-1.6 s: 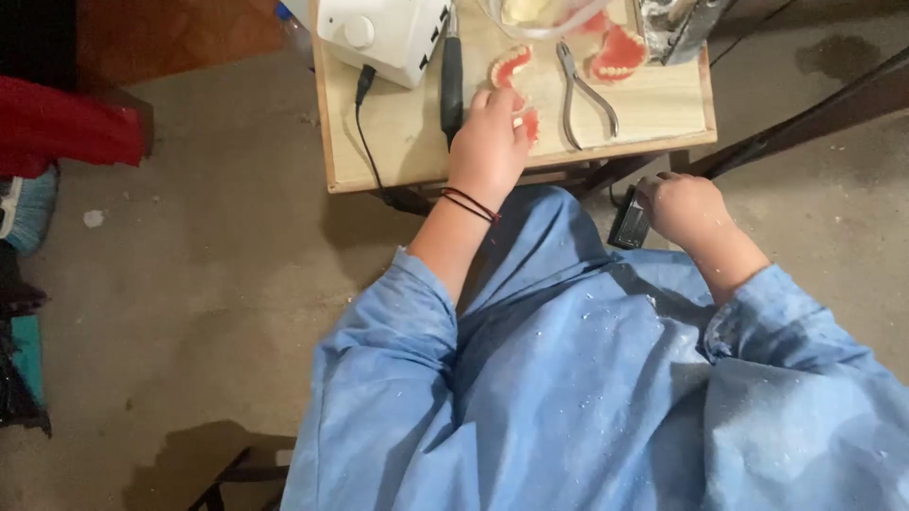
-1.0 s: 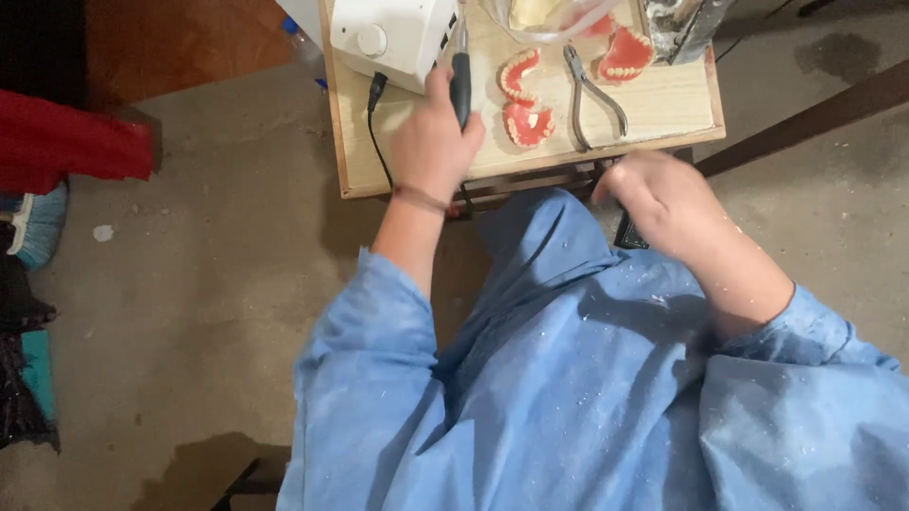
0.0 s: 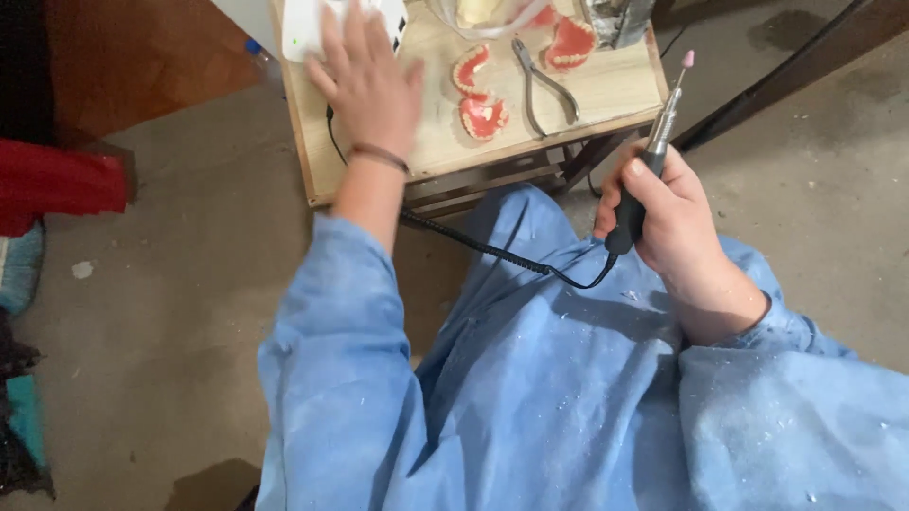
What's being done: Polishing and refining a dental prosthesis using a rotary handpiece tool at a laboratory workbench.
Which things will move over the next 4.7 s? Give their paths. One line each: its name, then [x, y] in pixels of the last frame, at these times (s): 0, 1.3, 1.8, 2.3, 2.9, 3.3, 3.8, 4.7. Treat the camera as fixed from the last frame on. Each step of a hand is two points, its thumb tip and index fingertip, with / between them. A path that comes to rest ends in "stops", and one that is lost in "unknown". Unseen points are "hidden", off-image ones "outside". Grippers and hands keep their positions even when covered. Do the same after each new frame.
black and silver rotary handpiece with pink bur: [649, 166] [636, 235] [633, 241] [632, 240] [627, 242] [627, 237] [624, 240] [636, 234]
pink upper denture with wire clasps: [483, 116] [584, 232] [582, 236] [582, 236] [579, 234] [578, 229] [576, 228] [561, 228]
left hand: [422, 59]/[374, 13] [611, 266]/[588, 172] [609, 269]/[588, 175] [613, 265]/[583, 171] [608, 266]/[588, 172] [605, 264]/[584, 170] [604, 262]/[584, 170] [593, 255]/[558, 212]
right hand: [625, 161]/[629, 181] [629, 252]/[624, 252] [626, 261]/[627, 253] [626, 256]/[626, 249] [619, 258]/[628, 247] [617, 245]/[621, 242] [612, 260]/[630, 250] [606, 247]/[629, 245]

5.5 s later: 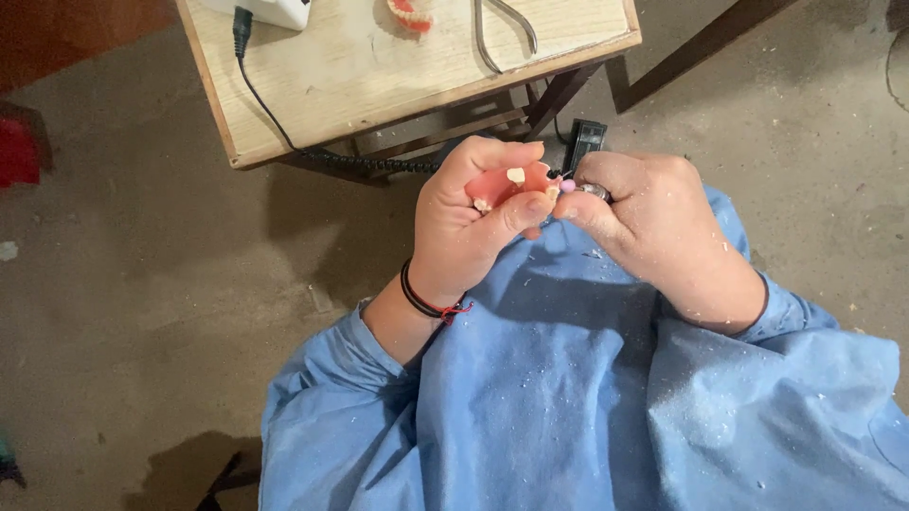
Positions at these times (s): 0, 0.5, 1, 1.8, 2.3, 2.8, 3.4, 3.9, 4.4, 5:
black and silver rotary handpiece with pink bur: [595, 192] [593, 192] [595, 191] [598, 191] [597, 187] [601, 186] [588, 208] stops
pink upper denture with wire clasps: [510, 185] [508, 185] [507, 185] [508, 186] [509, 181] [524, 209] [542, 221] stops
left hand: [545, 201]/[535, 157] [542, 197]/[533, 157] [540, 198]/[533, 158] [540, 201]/[533, 162] [543, 193]/[534, 154] [530, 185]/[523, 172] [548, 199]/[550, 180] [548, 202]/[550, 181] [554, 201]/[552, 180] [543, 202]/[551, 180]
right hand: [560, 202]/[602, 211] [553, 196]/[606, 208] [551, 196]/[607, 208] [549, 196]/[618, 209] [555, 195]/[609, 199] [571, 216]/[591, 194] [572, 243]/[576, 214] [569, 242]/[579, 213] [574, 239]/[582, 214] [568, 234]/[576, 215]

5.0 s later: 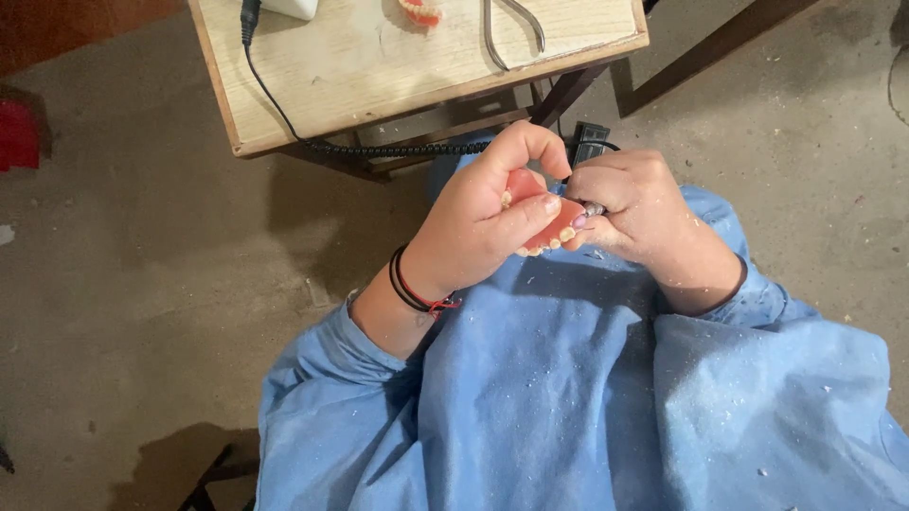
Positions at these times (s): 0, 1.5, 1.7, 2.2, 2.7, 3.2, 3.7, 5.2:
black and silver rotary handpiece with pink bur: [594, 209] [616, 201] [616, 203] [619, 185] [604, 211] [607, 217] [608, 214] [598, 220]
pink upper denture with wire clasps: [547, 221] [568, 220] stops
left hand: [549, 201]/[558, 179] [571, 206]/[593, 181] [566, 204]/[593, 182] [556, 202]/[569, 182] [556, 203]/[567, 172] [572, 200]/[595, 173] [570, 199]/[595, 175] [553, 191]/[584, 176]
right hand: [572, 234]/[580, 216] [588, 227]/[604, 213] [583, 233]/[594, 215] [577, 201]/[601, 199] [579, 247]/[588, 222] [576, 251]/[581, 215] [575, 249]/[584, 212] [566, 248]/[577, 234]

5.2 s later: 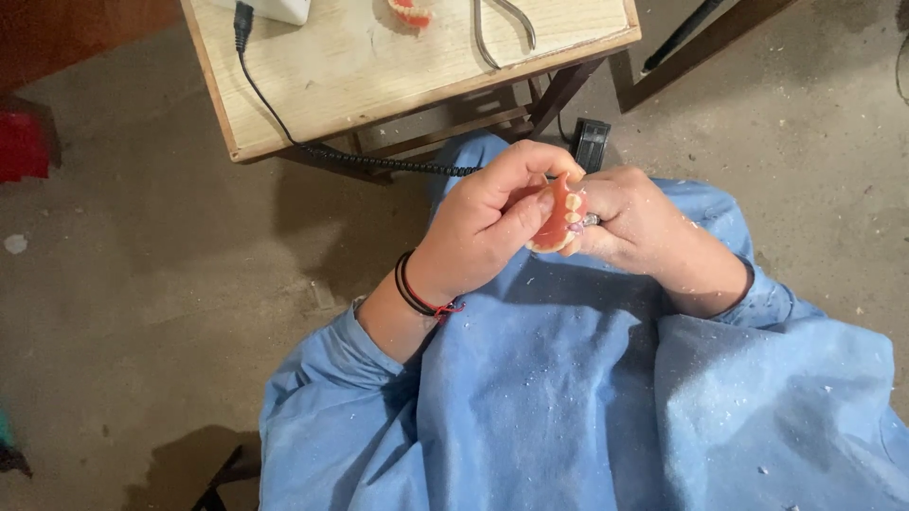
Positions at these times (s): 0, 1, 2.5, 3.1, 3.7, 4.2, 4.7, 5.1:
right hand: [558, 247]/[571, 233] [569, 251]/[576, 239] [564, 241]/[575, 230] [555, 235]/[571, 222] [550, 239]/[585, 225] [545, 236]/[582, 229] [543, 239]/[559, 238] [537, 243]/[566, 236]

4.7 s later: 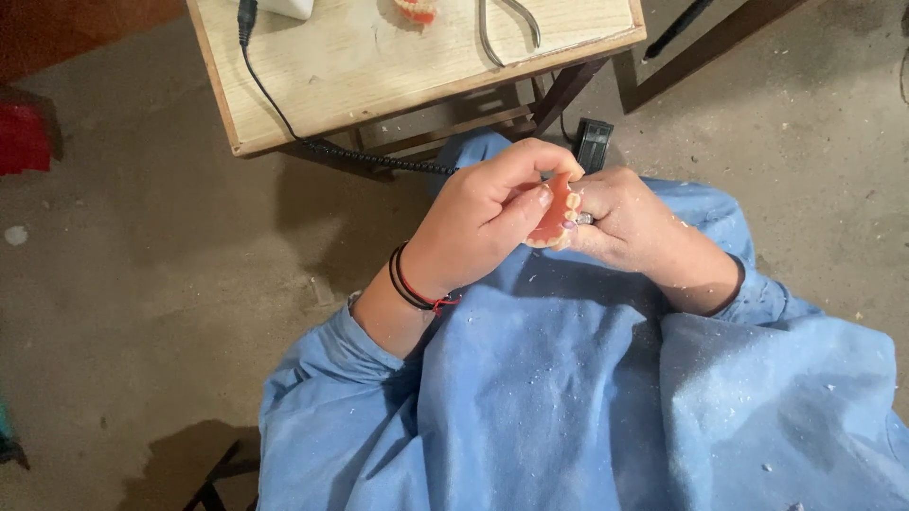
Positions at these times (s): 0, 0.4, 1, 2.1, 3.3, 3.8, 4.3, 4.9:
black and silver rotary handpiece with pink bur: [584, 217] [584, 218] [588, 221] [591, 219] [588, 219] [611, 208] [606, 212] [610, 189]
pink upper denture with wire clasps: [552, 213] [551, 215] [554, 221] [560, 221] [560, 214] [573, 209] [585, 209] [571, 193]
left hand: [544, 184]/[579, 172] [542, 189]/[576, 176] [545, 192]/[581, 180] [548, 191]/[589, 181] [548, 184]/[585, 168] [566, 197]/[583, 173] [570, 188]/[593, 166] [562, 190]/[579, 150]
right hand: [547, 236]/[563, 235] [541, 240]/[569, 234] [545, 236]/[587, 228] [553, 239]/[593, 224] [554, 240]/[562, 235] [586, 242]/[588, 224] [602, 219]/[575, 211] [596, 185]/[596, 214]

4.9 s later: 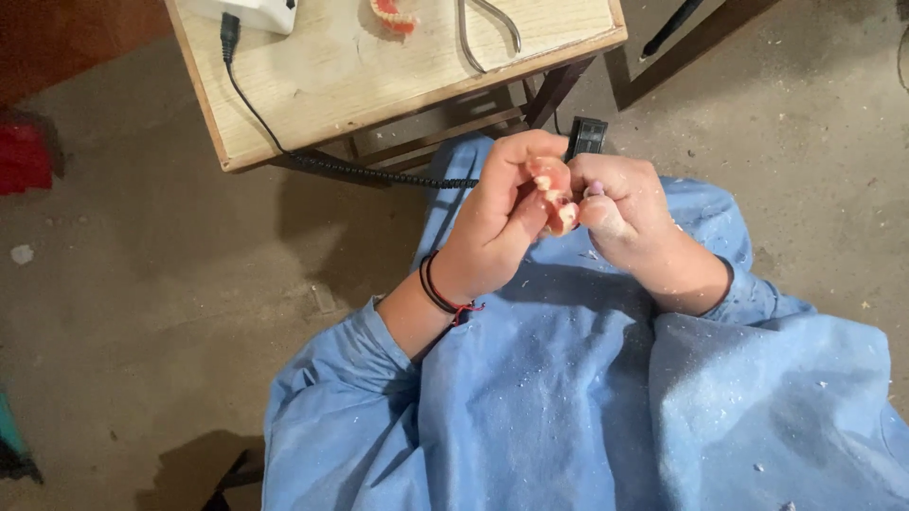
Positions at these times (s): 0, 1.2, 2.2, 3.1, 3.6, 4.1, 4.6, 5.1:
black and silver rotary handpiece with pink bur: [595, 189] [588, 202] [579, 224] [574, 230] [580, 216] [580, 210] [580, 206] [579, 201]
pink upper denture with wire clasps: [552, 194] [526, 226] [521, 237] [527, 241] [523, 226] [519, 219] [516, 212] [515, 209]
left hand: [544, 192]/[558, 152] [517, 207]/[541, 168] [518, 222]/[560, 177] [524, 225]/[574, 180] [524, 208]/[560, 162] [518, 198]/[550, 154] [516, 195]/[545, 148] [515, 189]/[539, 143]
right hand: [580, 186]/[584, 214] [546, 231]/[618, 202] [545, 253]/[601, 224] [548, 266]/[554, 241] [545, 245]/[594, 226] [550, 231]/[598, 214] [548, 220]/[607, 210] [547, 218]/[609, 208]

